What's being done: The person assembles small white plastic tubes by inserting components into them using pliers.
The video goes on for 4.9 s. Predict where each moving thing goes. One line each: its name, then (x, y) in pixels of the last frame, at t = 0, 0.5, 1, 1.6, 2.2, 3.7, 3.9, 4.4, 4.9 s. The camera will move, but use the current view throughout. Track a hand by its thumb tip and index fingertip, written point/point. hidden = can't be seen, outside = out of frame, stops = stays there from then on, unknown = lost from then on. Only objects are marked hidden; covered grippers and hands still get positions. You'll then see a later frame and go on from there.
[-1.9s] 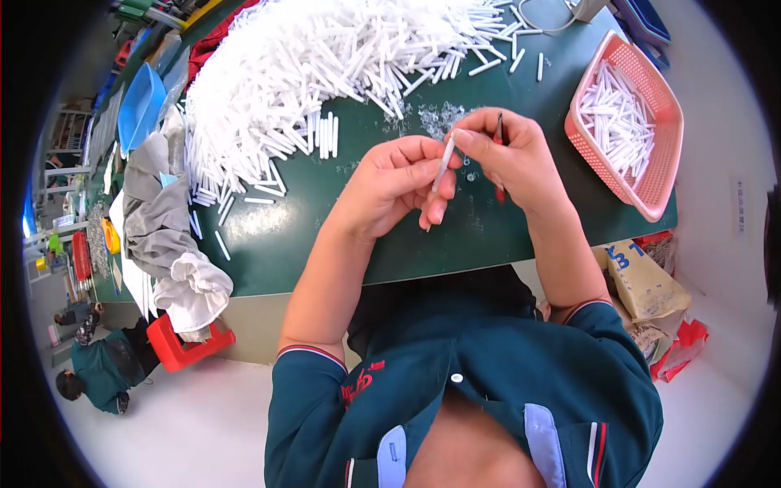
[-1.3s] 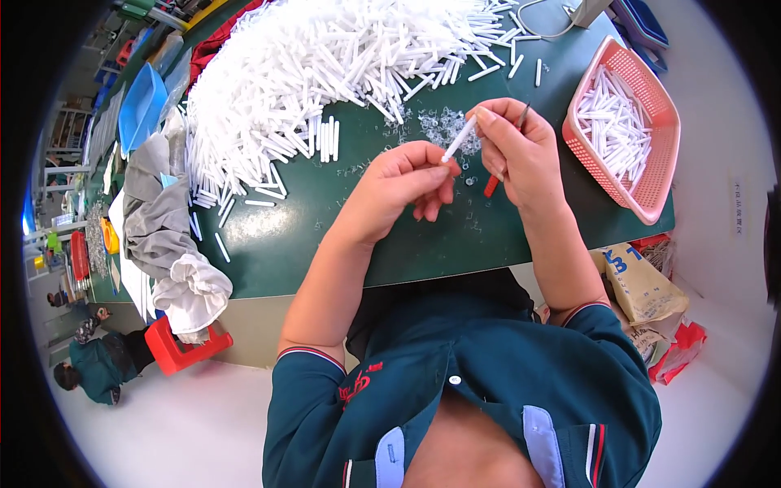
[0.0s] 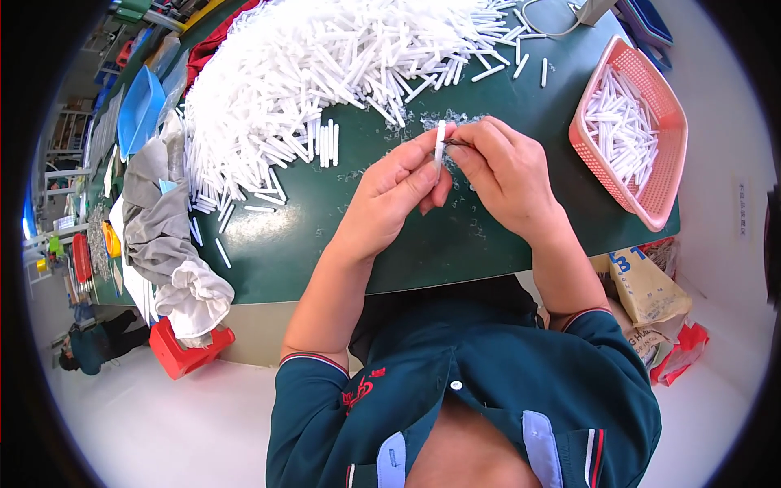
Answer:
red-handled cutting tool: (458, 143) (458, 151) (505, 161) (574, 182) (486, 138) (476, 152) (474, 152) (467, 159) (480, 152)
white plastic tube: (439, 145) (447, 147) (450, 149) (418, 130) (435, 142) (445, 155) stops
left hand: (436, 164)/(452, 130) (436, 174)/(451, 136) (440, 179)/(449, 136) (417, 153)/(410, 130) (428, 164)/(427, 146) (425, 163)/(434, 148) (425, 159)/(434, 147) (426, 161)/(432, 146) (431, 162)/(435, 147)
right hand: (457, 148)/(458, 136) (447, 158)/(467, 152) (448, 165)/(463, 172) (630, 154)/(592, 192) (458, 154)/(475, 138) (449, 164)/(479, 158) (448, 160)/(485, 162) (448, 172)/(479, 168) (448, 166)/(482, 159)

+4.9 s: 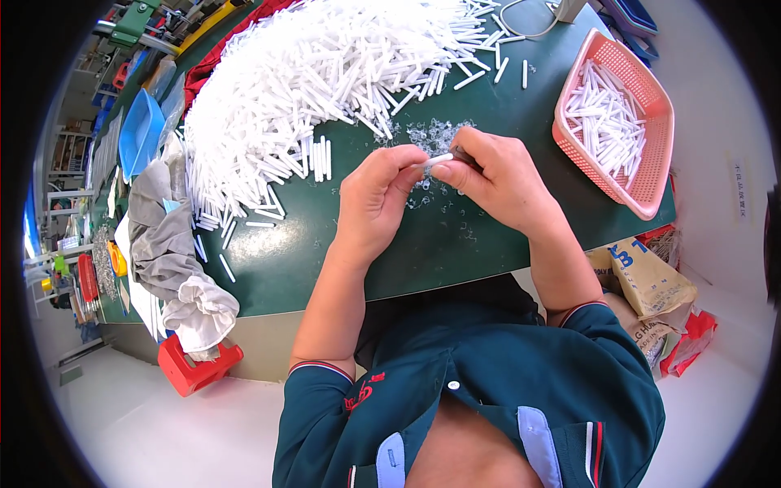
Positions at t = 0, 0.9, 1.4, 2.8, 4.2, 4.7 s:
red-handled cutting tool: (464, 156) (463, 155) (458, 156) (501, 166) (522, 154) (512, 174)
white plastic tube: (433, 161) (434, 162) (432, 163) (445, 140) hidden hidden
left hand: (418, 170)/(421, 156) (418, 171)/(423, 159) (419, 172)/(424, 163) (402, 162)/(415, 170) (301, 134)/(311, 132) (348, 161)/(339, 164)
right hand: (434, 172)/(467, 163) (436, 168)/(467, 162) (437, 167)/(469, 165) (473, 118)/(465, 121) (543, 94)/(523, 100) (528, 121)/(506, 125)

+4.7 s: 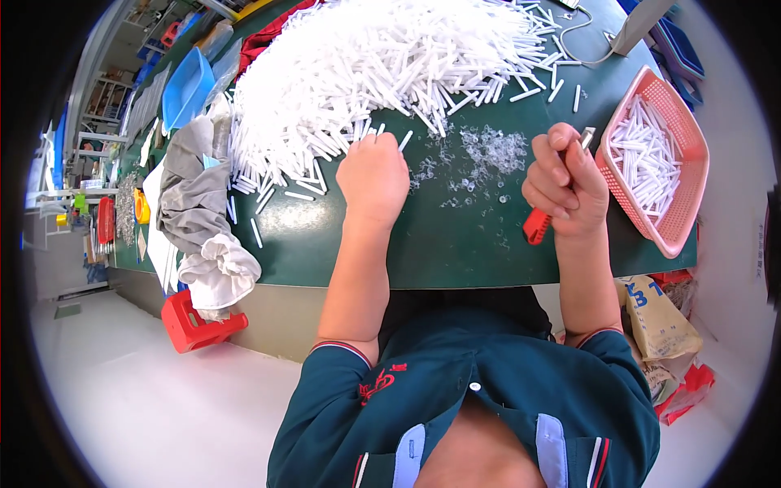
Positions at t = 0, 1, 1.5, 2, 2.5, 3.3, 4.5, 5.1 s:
red-handled cutting tool: (558, 189) (499, 170) (507, 166) (505, 168) (503, 168) (500, 168) (534, 174) (535, 182)
left hand: (397, 151)/(388, 152) (467, 178)/(474, 165) (462, 168)/(468, 156) (463, 167)/(468, 159) (463, 171)/(475, 156) (461, 172)/(473, 157) stops
right hand: (579, 143)/(560, 142) (474, 179)/(496, 178) (479, 171)/(499, 173) (476, 170)/(501, 177) (475, 174)/(501, 175) (476, 175)/(505, 176) (492, 167)/(492, 153) (505, 148)/(501, 150)

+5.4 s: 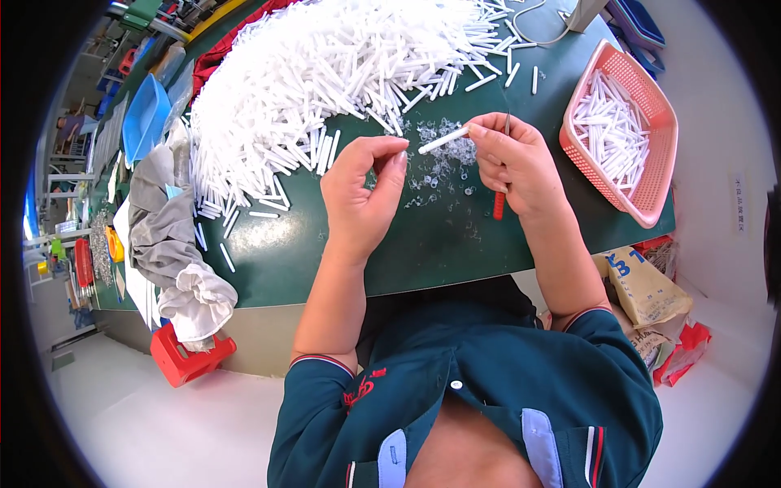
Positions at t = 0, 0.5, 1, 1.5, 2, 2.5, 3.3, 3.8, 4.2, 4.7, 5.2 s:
red-handled cutting tool: (503, 168) (487, 181) (492, 169) (491, 166) (499, 170) (500, 166) (495, 159) (512, 158) (526, 177) (569, 146) (481, 147)
white plastic tube: (444, 139) (427, 148) (423, 151) (447, 177) (439, 175) (442, 179) (439, 181) (468, 156) (491, 136) hidden hidden
white plastic tube: (333, 149) (333, 149) (333, 149) (333, 149) (333, 149) (333, 149) (333, 149) (333, 149) (333, 149) (352, 141) (356, 142)
left hand: (399, 157)/(401, 144) (423, 159)/(422, 139) (422, 159)/(421, 152) (446, 185)/(452, 182) (441, 175)/(449, 176) stops
right hand: (474, 126)/(472, 132) (456, 139)/(454, 148) (455, 151)/(453, 148) (451, 155)/(450, 157) (476, 127)/(470, 138) (456, 152)/(449, 151) (460, 146)/(455, 149) (478, 130)/(472, 129) (520, 128)/(522, 123) (522, 116)/(535, 101) (445, 145)/(450, 141)

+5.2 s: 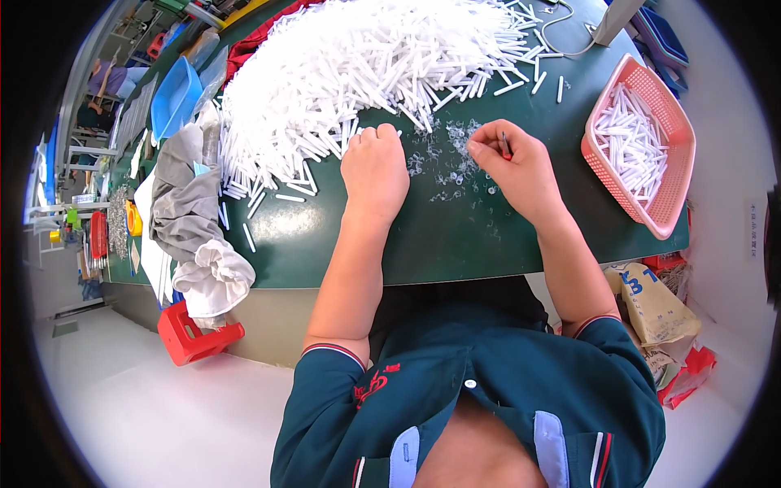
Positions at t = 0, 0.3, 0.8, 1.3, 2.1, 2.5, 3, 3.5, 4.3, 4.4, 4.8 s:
red-handled cutting tool: (506, 150) (487, 151) (481, 149) (477, 147) (471, 151) (478, 151) (487, 152) (496, 152) (506, 153) stops
white plastic tube: (387, 138) (390, 138) (395, 140) (454, 157) (456, 156) (458, 161) (453, 156) (447, 154) (463, 168) stops
left hand: (385, 150)/(386, 141) (387, 154)/(387, 142) (386, 151)/(386, 141) (452, 169)/(459, 157) (455, 169)/(462, 158) (457, 175)/(463, 161) (452, 167)/(454, 154) (445, 163)/(454, 153) (460, 173)/(471, 170) stops
right hand: (473, 146)/(478, 142) (465, 159)/(479, 143) (464, 154)/(480, 153) (466, 153)/(480, 146) (463, 156)/(479, 150) (467, 156)/(490, 163) (474, 189)/(488, 200) (483, 158)/(488, 147) (476, 155)/(478, 157) (476, 154)/(479, 157) (480, 154)/(486, 155)

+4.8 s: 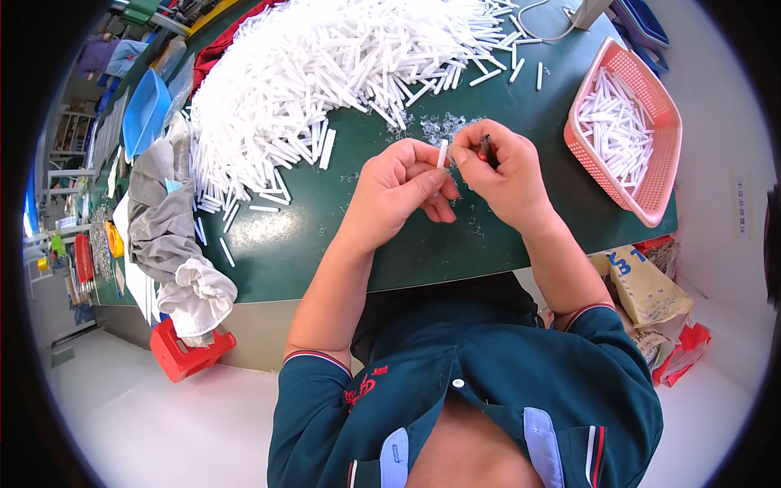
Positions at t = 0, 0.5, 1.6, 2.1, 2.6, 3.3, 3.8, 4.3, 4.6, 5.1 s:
red-handled cutting tool: (486, 150) (462, 143) (453, 149) (451, 147) hidden hidden (480, 147) (503, 160) (508, 157) (501, 162)
white plastic tube: (441, 161) (433, 165) (433, 166) (434, 166) (442, 162) (430, 152) (425, 157) (445, 161) (444, 153) (430, 144)
left hand: (442, 168)/(448, 163) (432, 164)/(445, 160) (430, 163)/(446, 162) (431, 162)/(446, 163) (437, 172)/(449, 164) (426, 159)/(439, 153) (423, 161)/(436, 153) (440, 175)/(446, 162) (432, 167)/(433, 150) (410, 155)/(409, 136)
right hand: (458, 150)/(464, 150) (455, 149)/(461, 139) (443, 158)/(456, 145) (441, 162)/(455, 145) (445, 155)/(471, 159) (477, 187)/(495, 204) (462, 156)/(467, 147) (457, 159)/(454, 145) (466, 138)/(468, 137) (462, 137)/(467, 140)

